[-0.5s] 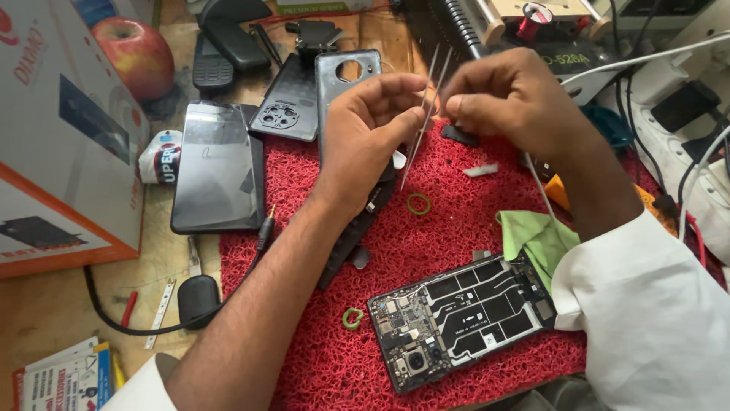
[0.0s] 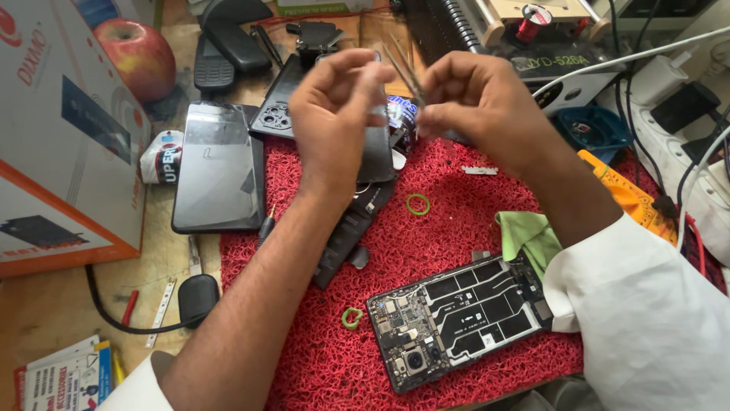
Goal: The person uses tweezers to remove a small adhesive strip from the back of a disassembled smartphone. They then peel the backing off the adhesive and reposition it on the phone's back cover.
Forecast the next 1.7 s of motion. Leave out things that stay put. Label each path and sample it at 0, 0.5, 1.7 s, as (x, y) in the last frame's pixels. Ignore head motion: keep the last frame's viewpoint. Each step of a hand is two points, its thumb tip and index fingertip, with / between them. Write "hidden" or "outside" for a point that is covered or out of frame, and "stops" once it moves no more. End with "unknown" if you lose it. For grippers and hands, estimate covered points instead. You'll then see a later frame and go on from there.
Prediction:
metal tweezers: (411, 80) (431, 117) (419, 111)
left hand: (372, 72)/(370, 58) (371, 115)/(324, 88) (350, 79)/(348, 59)
right hand: (426, 117)/(426, 99) (419, 134)/(430, 126) (426, 131)/(426, 137)

